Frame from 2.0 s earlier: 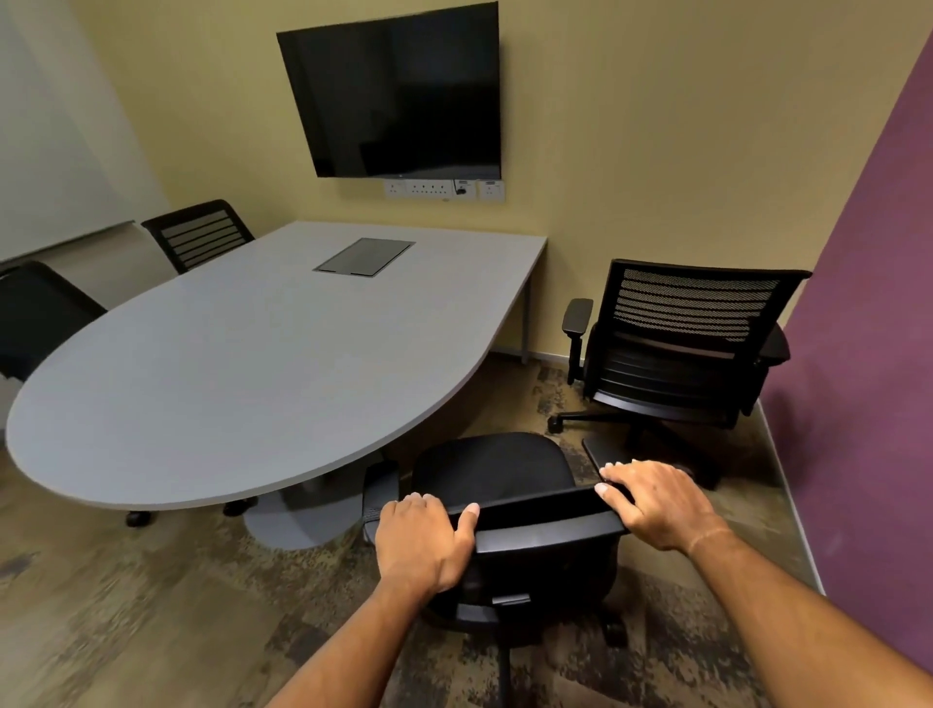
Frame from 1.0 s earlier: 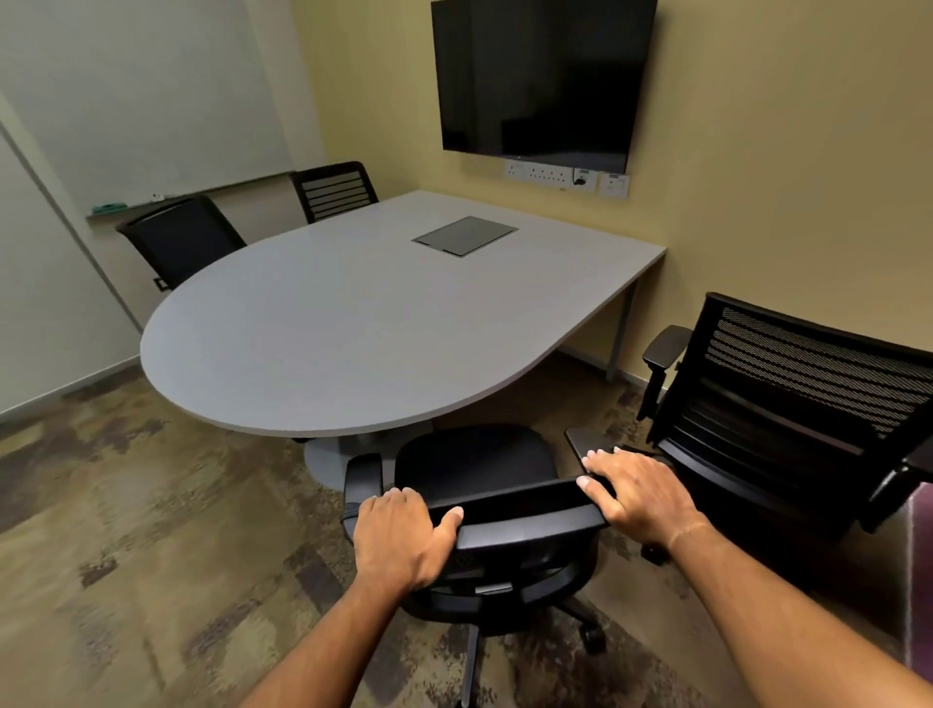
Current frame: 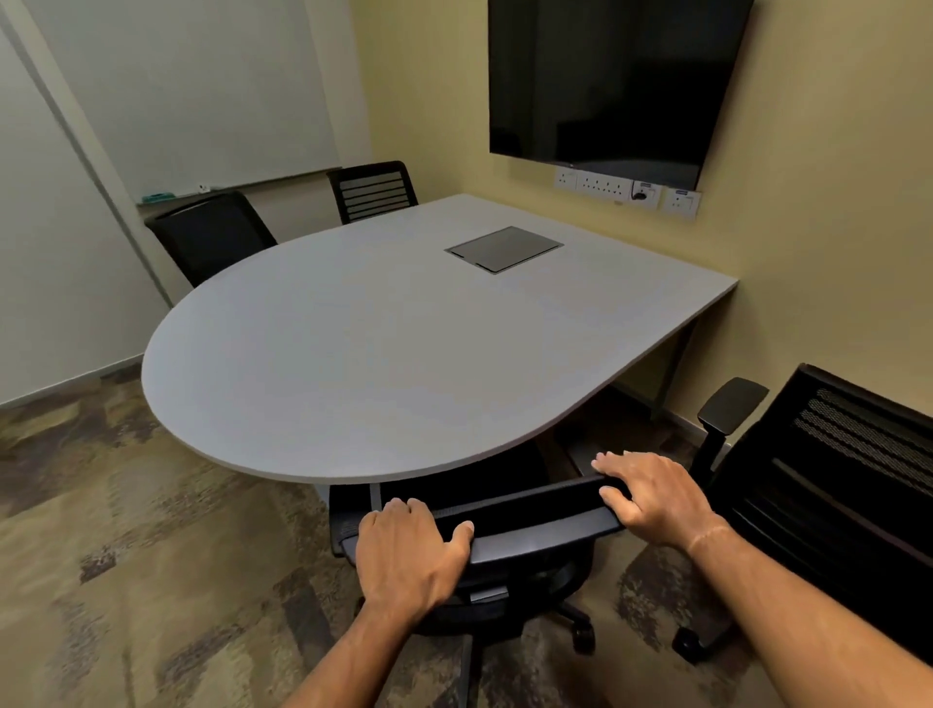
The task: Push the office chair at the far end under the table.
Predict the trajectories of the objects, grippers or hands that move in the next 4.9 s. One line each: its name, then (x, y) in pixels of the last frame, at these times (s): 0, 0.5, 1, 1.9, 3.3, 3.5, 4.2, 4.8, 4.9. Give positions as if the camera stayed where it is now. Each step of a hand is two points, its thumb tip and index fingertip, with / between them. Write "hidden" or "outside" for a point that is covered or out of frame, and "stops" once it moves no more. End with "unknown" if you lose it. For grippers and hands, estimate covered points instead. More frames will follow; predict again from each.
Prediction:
black office chair with grey top rail: (484, 555) (586, 501) (597, 487) (701, 522) (740, 616) (736, 620) (727, 590) (734, 544) (737, 529)
left hand: (469, 519)/(424, 537) (550, 473)/(493, 479) (552, 463)/(484, 460) (605, 519)/(580, 544) (645, 582)/(620, 621) (638, 581)/(618, 625) (666, 565)/(602, 556) (671, 519)/(612, 511) (674, 508)/(616, 506)
right hand: (604, 489)/(594, 464) (639, 430)/(621, 410) (644, 416)/(622, 405) (705, 446)/(674, 442) (755, 505)/(724, 482) (754, 508)/(725, 483) (768, 497)/(745, 474) (753, 462)/(741, 449) (754, 448)/(738, 439)

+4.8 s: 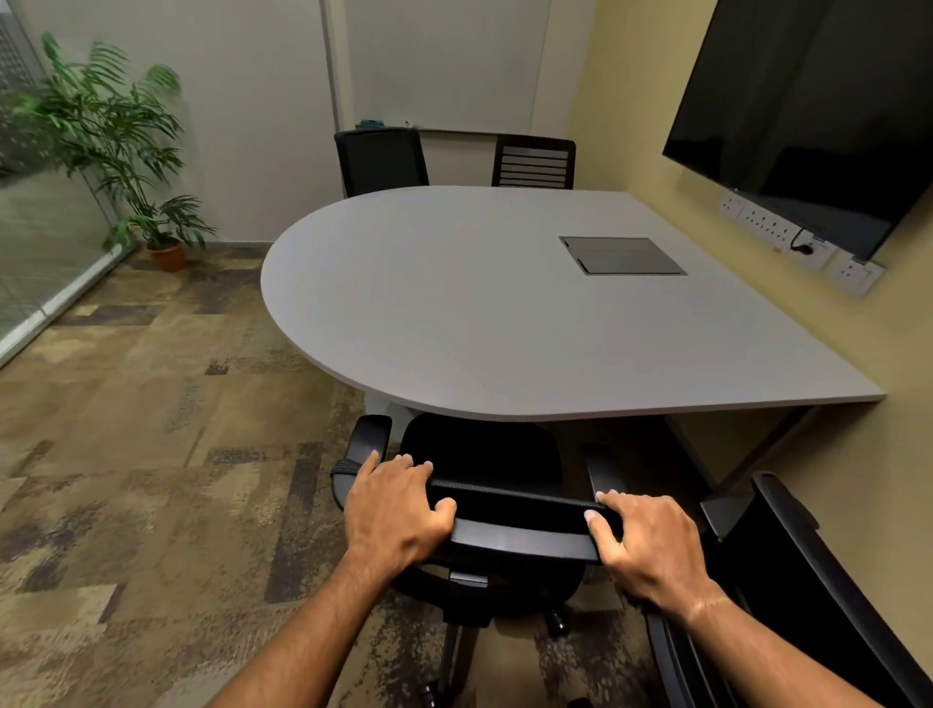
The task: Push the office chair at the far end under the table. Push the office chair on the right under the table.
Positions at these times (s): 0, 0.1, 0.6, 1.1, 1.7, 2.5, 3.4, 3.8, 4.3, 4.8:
black office chair with grey top rail: (478, 549) (485, 544) (505, 514) (500, 486) (495, 466) (480, 456) stops
black office chair with slatted mesh back: (802, 599) (802, 599) (802, 599) (802, 599) (802, 599) (802, 599) outside outside (806, 701) (826, 647)
left hand: (444, 496)/(427, 472) (457, 491)/(435, 472) (502, 454)/(478, 472) (495, 415)/(474, 435) (481, 385)/(459, 403) (522, 396)/(498, 361) (893, 602)/(870, 557) (864, 573)/(802, 574) (848, 548)/(787, 555) (876, 537)/(822, 555)
right hand: (591, 517)/(602, 505) (604, 506)/(608, 496) (637, 455)/(631, 443) (621, 414)/(616, 411) (600, 386)/(599, 394) (592, 405)/(625, 367) outside outside outside outside

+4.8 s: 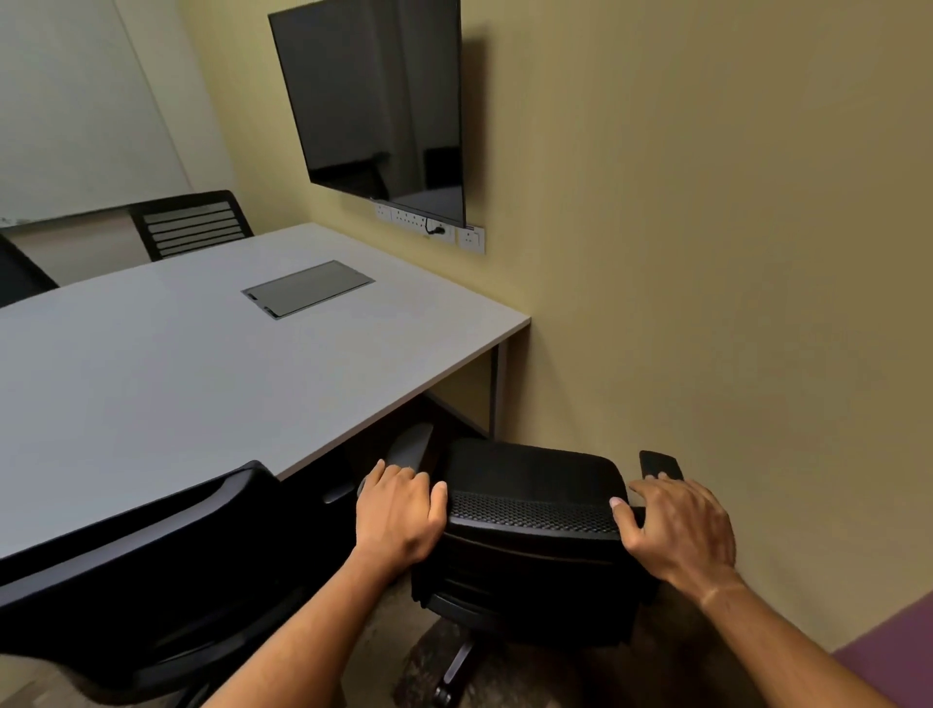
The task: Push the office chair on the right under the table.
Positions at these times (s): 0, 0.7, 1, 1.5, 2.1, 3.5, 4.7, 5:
black office chair with grey top rail: (160, 599) (160, 599) (160, 599) (160, 599) (160, 599) (160, 599) (165, 607) (142, 638)
black office chair with slatted mesh back: (528, 547) (537, 504) (531, 489) (535, 480) (532, 481) (522, 475) stops
left hand: (440, 477)/(425, 512) (491, 439)/(475, 471) (485, 421)/(473, 453) (525, 418)/(520, 450) (548, 418)/(548, 449) (235, 574)/(156, 557) outside outside
right hand: (619, 511)/(640, 504) (632, 423)/(641, 419) (619, 407)/(623, 399) (631, 381)/(631, 378) (633, 377)/(630, 371) (324, 516)/(316, 443) (138, 528)/(182, 506) (102, 574)/(157, 540)

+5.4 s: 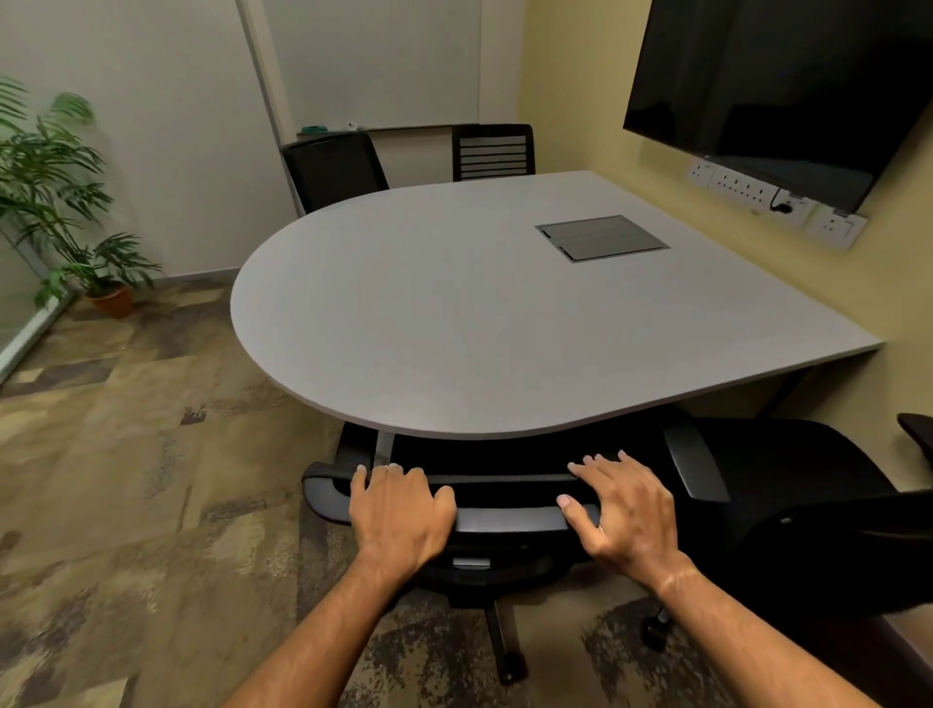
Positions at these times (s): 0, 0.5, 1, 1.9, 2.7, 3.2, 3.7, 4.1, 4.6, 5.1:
black office chair with grey top rail: (481, 537) (435, 528) (407, 500) (396, 462) (572, 463) stops
black office chair with slatted mesh back: (802, 526) (802, 526) (802, 526) (802, 526) (802, 526) (802, 526) (802, 526) (802, 526) (845, 546) (797, 530)
left hand: (437, 489)/(419, 507) (385, 481)/(367, 465) (351, 441)/(338, 421) (337, 391)/(328, 361) (428, 403)/(403, 355) (685, 436)/(644, 371) outside outside outside outside
right hand: (564, 497)/(576, 477) (503, 484)/(520, 465) (456, 451)/(481, 442) (429, 404)/(461, 391) (483, 426)/(524, 369) (775, 471)/(826, 414) outside outside outside outside

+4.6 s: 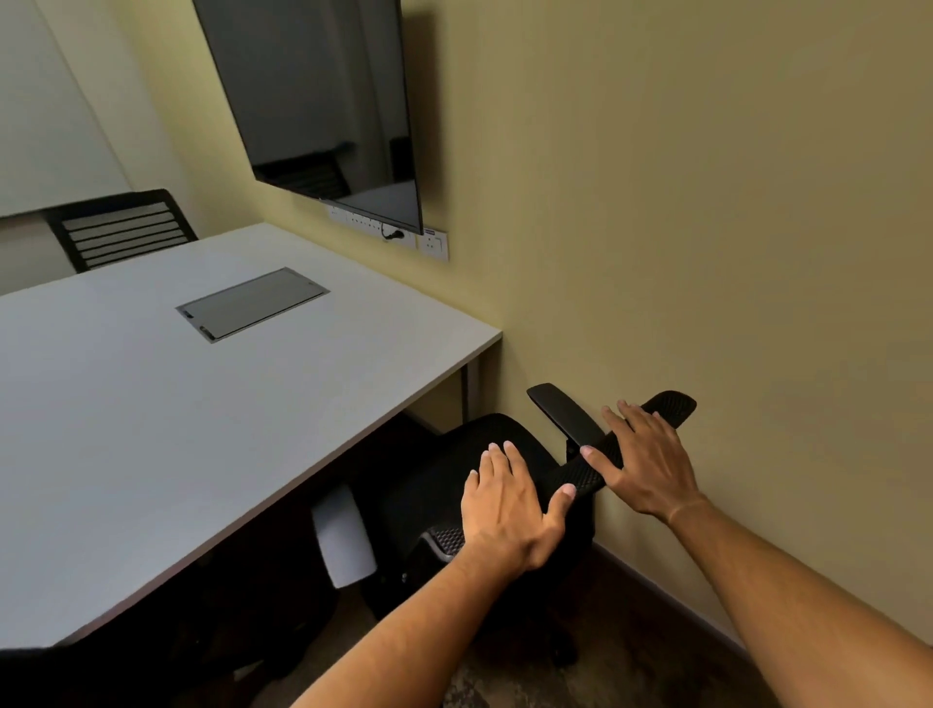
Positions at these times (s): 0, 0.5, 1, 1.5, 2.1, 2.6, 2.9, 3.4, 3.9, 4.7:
black office chair with slatted mesh back: (532, 518) (505, 520) (504, 533) (491, 542) (450, 542) (426, 521) (415, 511) (417, 473) (411, 446) (410, 404)
left hand: (567, 486)/(505, 439) (530, 476)/(477, 516) (538, 503)/(506, 569) (533, 505)/(499, 574) (461, 491)/(408, 523) (408, 467)/(375, 519) (389, 455)/(357, 504) (394, 420)/(362, 464) (382, 395)/(335, 431) (363, 375)/(300, 379)
right hand: (586, 448)/(607, 408) (610, 427)/(620, 425) (612, 442)/(619, 439) (602, 436)/(602, 430) (532, 437)/(536, 428) (484, 418)/(490, 416) (466, 409)/(479, 410) (455, 381)/(477, 387) (440, 360)/(463, 366) (416, 342)/(414, 312)

